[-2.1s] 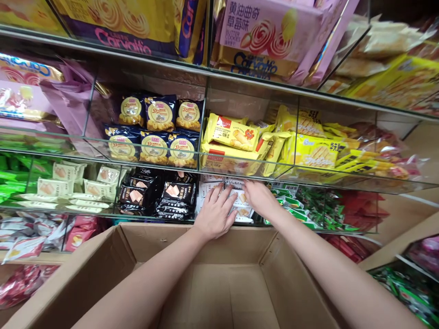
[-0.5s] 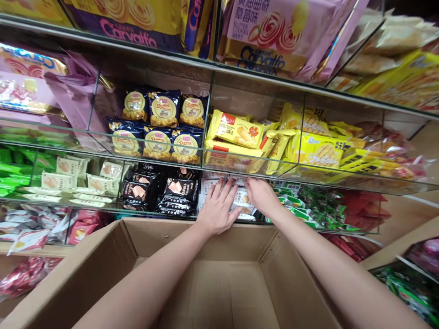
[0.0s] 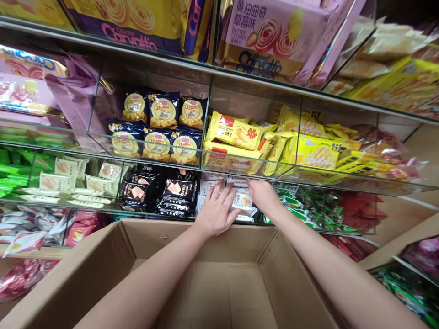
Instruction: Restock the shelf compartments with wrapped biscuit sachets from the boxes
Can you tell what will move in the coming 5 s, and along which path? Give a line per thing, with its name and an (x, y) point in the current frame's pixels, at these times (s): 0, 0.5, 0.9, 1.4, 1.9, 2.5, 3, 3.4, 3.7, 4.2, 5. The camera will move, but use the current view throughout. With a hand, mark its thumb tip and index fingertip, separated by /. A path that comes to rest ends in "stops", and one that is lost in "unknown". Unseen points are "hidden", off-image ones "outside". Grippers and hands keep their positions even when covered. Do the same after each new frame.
white biscuit sachet: (244, 202) (238, 202) (236, 202) (233, 205) (233, 205) (230, 206) (230, 206) (230, 206) (230, 206) hidden hidden
left hand: (240, 210)/(237, 190) (239, 218)/(236, 201) (221, 230)/(230, 210) (212, 242)/(221, 219) (209, 240)/(220, 215) (210, 242)/(218, 216) (202, 248)/(214, 218) (213, 234)/(216, 209) (225, 214)/(219, 191) (225, 218)/(217, 194) (216, 234)/(214, 208)
right hand: (249, 184)/(245, 184) (241, 215)/(239, 198) (242, 212)/(240, 203) (239, 222)/(236, 206) (239, 203)/(240, 191) (233, 189)/(234, 178) (239, 191)/(236, 182) (239, 193)/(238, 186) (243, 192)/(240, 185) (224, 186)/(219, 178) (217, 188)/(219, 187)

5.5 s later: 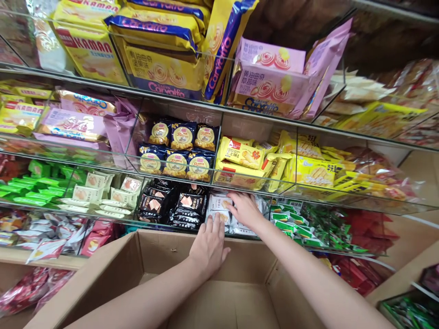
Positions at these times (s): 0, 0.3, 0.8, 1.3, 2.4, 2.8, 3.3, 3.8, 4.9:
left hand: (229, 245)/(225, 220) (236, 235)/(226, 208) (231, 255)/(226, 227) (224, 253)/(224, 229) (232, 241)/(226, 215) (230, 244)/(227, 218) (228, 243)/(227, 218) (234, 242)/(227, 215) (240, 230)/(233, 200)
right hand: (228, 203)/(227, 198) (236, 207)/(234, 193) (230, 205)/(230, 203) (228, 212)/(228, 215) (251, 209)/(251, 200) (232, 203)/(231, 202) (226, 194)/(223, 192) (237, 205)/(236, 197) (250, 231)/(242, 215)

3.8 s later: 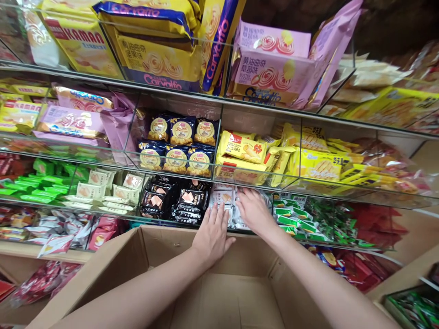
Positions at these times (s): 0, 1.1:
left hand: (236, 236)/(229, 210) (241, 225)/(234, 195)
right hand: (238, 200)/(237, 192) (252, 226)/(243, 210)

